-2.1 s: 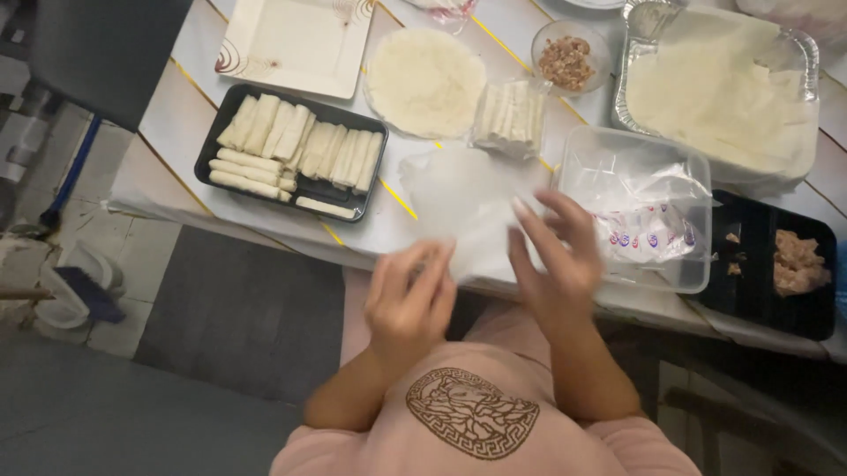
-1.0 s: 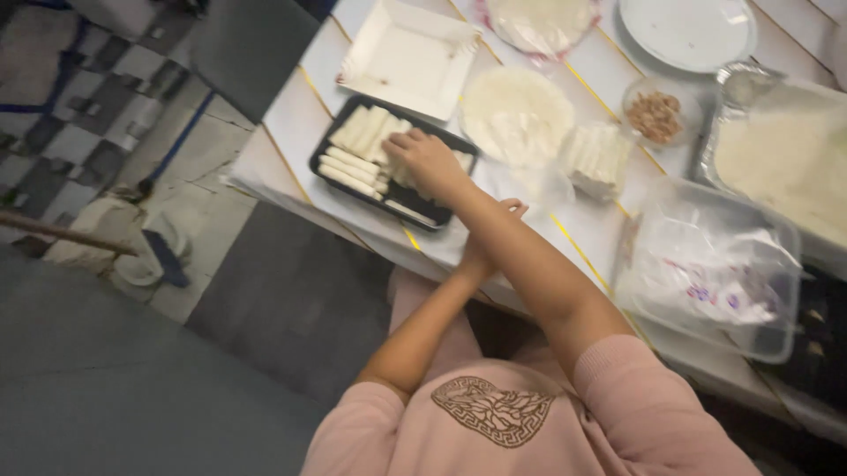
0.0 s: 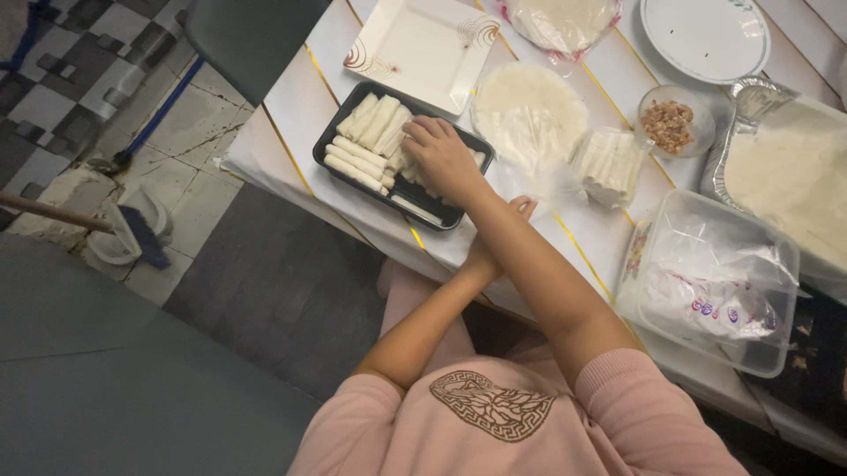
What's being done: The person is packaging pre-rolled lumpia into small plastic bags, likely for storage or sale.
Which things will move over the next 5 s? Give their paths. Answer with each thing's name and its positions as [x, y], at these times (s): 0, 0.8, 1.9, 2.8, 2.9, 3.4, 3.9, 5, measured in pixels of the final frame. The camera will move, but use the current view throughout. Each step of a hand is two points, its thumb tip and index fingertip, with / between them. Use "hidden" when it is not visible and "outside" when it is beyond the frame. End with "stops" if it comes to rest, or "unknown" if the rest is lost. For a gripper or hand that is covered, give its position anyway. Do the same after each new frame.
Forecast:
small clear plastic bag: [532, 161] [533, 159] [533, 216] [537, 218] [538, 220] [541, 225] [542, 229] [557, 247]
small bunch of lumpia rolls: [402, 153] [422, 139] [573, 273] [552, 269] [550, 271] [560, 253] [548, 238] [553, 211]
left hand: [520, 218]/[529, 206] [515, 227]/[525, 213] [522, 271]/[535, 249] [529, 270]/[540, 268] [532, 270]/[543, 270] [543, 281]/[556, 275] [531, 238]/[543, 234] [540, 311]/[565, 302]
right hand: [413, 153]/[406, 145] [427, 149]/[423, 127] [568, 279]/[571, 260] [552, 270]/[546, 259] [554, 268]/[547, 261] [556, 258]/[550, 261] [566, 249]/[573, 234] [611, 299]/[603, 296]

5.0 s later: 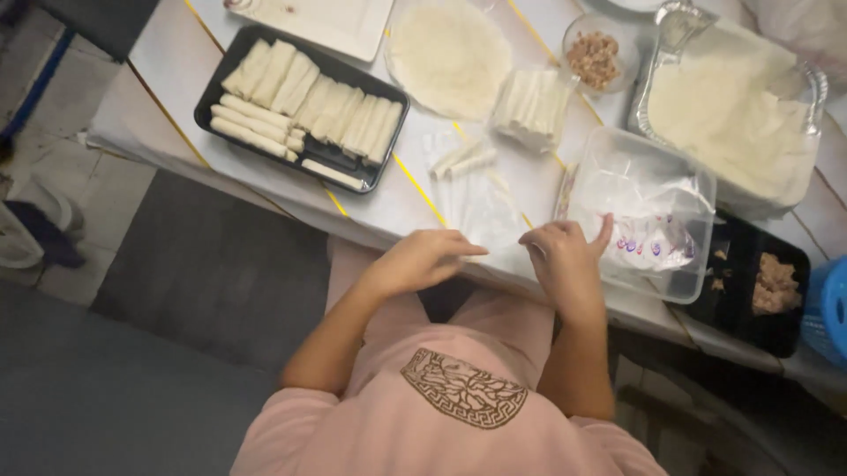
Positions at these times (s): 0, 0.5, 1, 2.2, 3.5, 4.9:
small clear plastic bag: [474, 198] [467, 183] [455, 186] [462, 191] [457, 182] [449, 180]
left hand: [460, 266]/[483, 254] [447, 183]/[450, 154] [445, 208]/[443, 195] [450, 199]/[442, 141] [434, 196]/[428, 159] [454, 237]/[429, 194]
right hand: [532, 246]/[524, 244] [476, 168]/[495, 144] [459, 184]/[452, 171] [472, 181]/[488, 149] [475, 181]/[488, 151] [461, 205]/[479, 168]

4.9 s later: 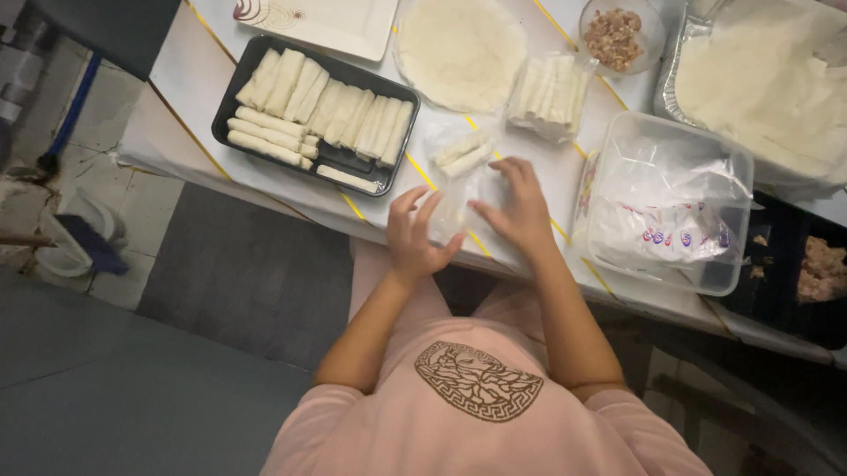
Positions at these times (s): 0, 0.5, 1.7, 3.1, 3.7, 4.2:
small clear plastic bag: [459, 178] [485, 166] [481, 191] [474, 141] [460, 163] [470, 152]
small bunch of lumpia rolls: [463, 155] [482, 168] [448, 226] [454, 175] [449, 128] [449, 128]
left hand: [466, 237]/[439, 195] [445, 164]/[450, 150] [469, 129]/[497, 118] [424, 93]/[454, 73] [483, 222]/[498, 210] [461, 229]/[464, 224]
right hand: [473, 203]/[491, 164] [532, 159]/[529, 156] [474, 177]/[488, 107] [553, 106]/[523, 78] [485, 150]/[462, 148] [364, 126]/[353, 122]

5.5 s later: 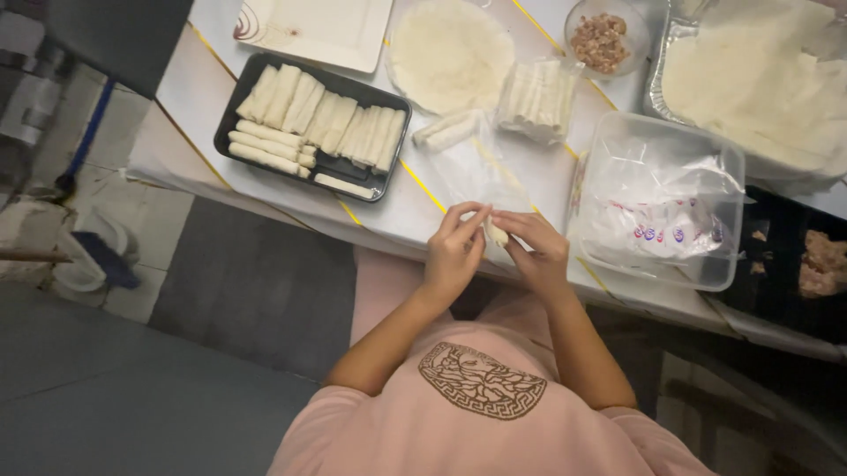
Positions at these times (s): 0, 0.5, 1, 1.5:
small bunch of lumpia rolls: [496, 231] [494, 194] [463, 152] [461, 154]
left hand: [479, 230]/[490, 206] [480, 235]/[496, 211] [487, 245]/[506, 224] [482, 257]/[505, 237]
right hand: [492, 235]/[493, 222] [482, 204]/[481, 202] [473, 170]/[471, 158] [486, 203]/[477, 185]

